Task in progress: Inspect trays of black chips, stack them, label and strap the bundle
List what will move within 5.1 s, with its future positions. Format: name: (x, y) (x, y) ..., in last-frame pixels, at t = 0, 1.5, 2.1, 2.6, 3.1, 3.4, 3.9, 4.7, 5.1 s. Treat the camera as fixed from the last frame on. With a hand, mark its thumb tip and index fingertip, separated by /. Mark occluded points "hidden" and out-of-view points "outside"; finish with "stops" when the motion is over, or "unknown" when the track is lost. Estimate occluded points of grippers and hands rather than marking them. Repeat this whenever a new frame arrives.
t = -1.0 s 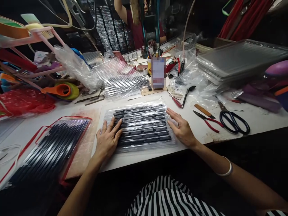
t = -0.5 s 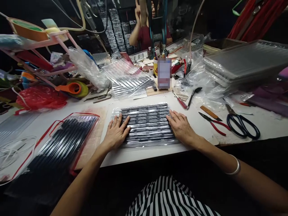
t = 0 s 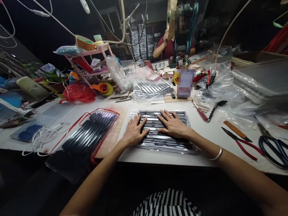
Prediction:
left hand: (149, 129)/(146, 117) (148, 113)/(152, 111) (154, 119)/(151, 110) (155, 119)/(156, 115) (164, 120)/(157, 114) (158, 122)/(158, 115) (140, 116)/(142, 112) (139, 119)/(143, 111) (132, 107)/(131, 107)
right hand: (157, 129)/(157, 115) (171, 109)/(171, 108) (160, 120)/(158, 109) (164, 119)/(165, 109) (164, 118)/(165, 110) (164, 120)/(164, 111) unknown

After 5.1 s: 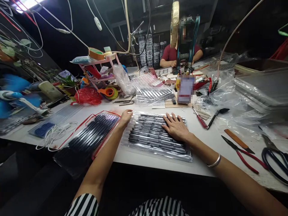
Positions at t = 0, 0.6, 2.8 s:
covered clear tray of black chips: (157, 134) (158, 134) (169, 138)
left hand: (134, 111)/(132, 111) (135, 116)/(135, 115) (169, 138)/(171, 127)
right hand: (162, 125)/(163, 116) (162, 125)/(164, 116) outside

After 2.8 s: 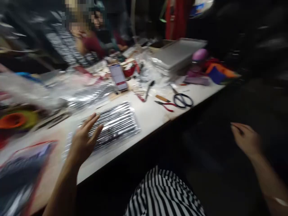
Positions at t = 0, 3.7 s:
covered clear tray of black chips: (107, 127) (180, 144)
covered clear tray of black chips: (20, 177) (183, 139)
left hand: (106, 127)/(105, 117) (169, 141)/(156, 129)
right hand: (232, 125)/(229, 121) (234, 124)/(214, 127)

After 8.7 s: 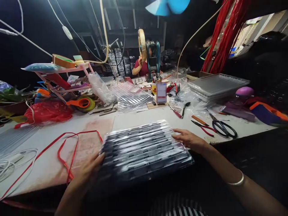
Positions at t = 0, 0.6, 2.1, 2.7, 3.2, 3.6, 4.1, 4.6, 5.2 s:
clear tray of black chips: (142, 155) (152, 139) (148, 138) (151, 143) (155, 152) (156, 149) (153, 141) stops
clear ribbed plastic tray lid: (142, 150) (151, 140) (68, 153) (71, 154) stops
left hand: (113, 148)/(115, 147) (125, 149)/(123, 140) (69, 168)/(56, 167) (115, 159)/(116, 154) (116, 168)/(114, 164) (116, 158)/(116, 155) (104, 155)/(113, 144) (123, 143)/(119, 136) (125, 143)/(122, 140)
right hand: (170, 136)/(167, 131) (179, 141)/(175, 131) (178, 131)/(174, 127) (183, 139)/(177, 133) (196, 147)/(194, 143) (185, 124)/(177, 125) (183, 120)/(172, 117) (179, 126)/(174, 123) (177, 126)/(172, 123)

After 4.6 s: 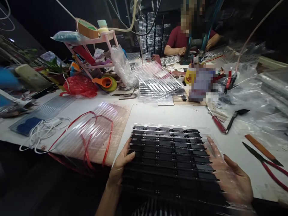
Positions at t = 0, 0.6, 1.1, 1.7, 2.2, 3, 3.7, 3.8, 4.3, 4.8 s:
clear tray of black chips: (173, 159) (173, 158) (176, 156) (174, 152) (173, 151) (173, 151) (171, 148) (171, 148) (173, 144) (174, 144)
right hand: (224, 152)/(211, 139) (220, 151)/(208, 137) (237, 148)/(208, 136) (225, 147)/(205, 139) (224, 148)/(209, 137) (234, 156)/(211, 145) (224, 150)/(210, 139) (224, 150)/(210, 139) (224, 150)/(207, 140) (223, 151)/(208, 141)

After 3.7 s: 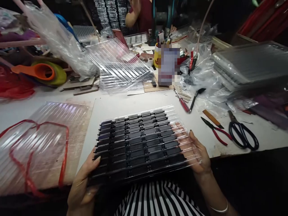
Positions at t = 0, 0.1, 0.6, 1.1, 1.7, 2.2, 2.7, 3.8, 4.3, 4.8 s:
clear tray of black chips: (142, 143) (141, 142) (143, 138) (144, 138) (145, 138) (141, 133) (142, 131) (142, 132) (139, 131) (139, 130)
left hand: (100, 157)/(99, 141) (96, 158)/(97, 142) (100, 160)/(99, 141) (99, 161)/(99, 142) (99, 160)/(102, 144) (90, 158)/(93, 142) (99, 158)/(96, 143) (100, 161)/(101, 145) (101, 159)/(99, 144) (88, 160)/(94, 146)
right hand: (187, 130)/(177, 123) (187, 131)/(176, 123) (187, 131)/(175, 125) (187, 131)/(176, 125) (189, 133)/(177, 126) (187, 132)/(173, 127) (188, 131)/(176, 124) (191, 133)/(178, 127) (191, 132)/(178, 129) (191, 135)/(176, 130)

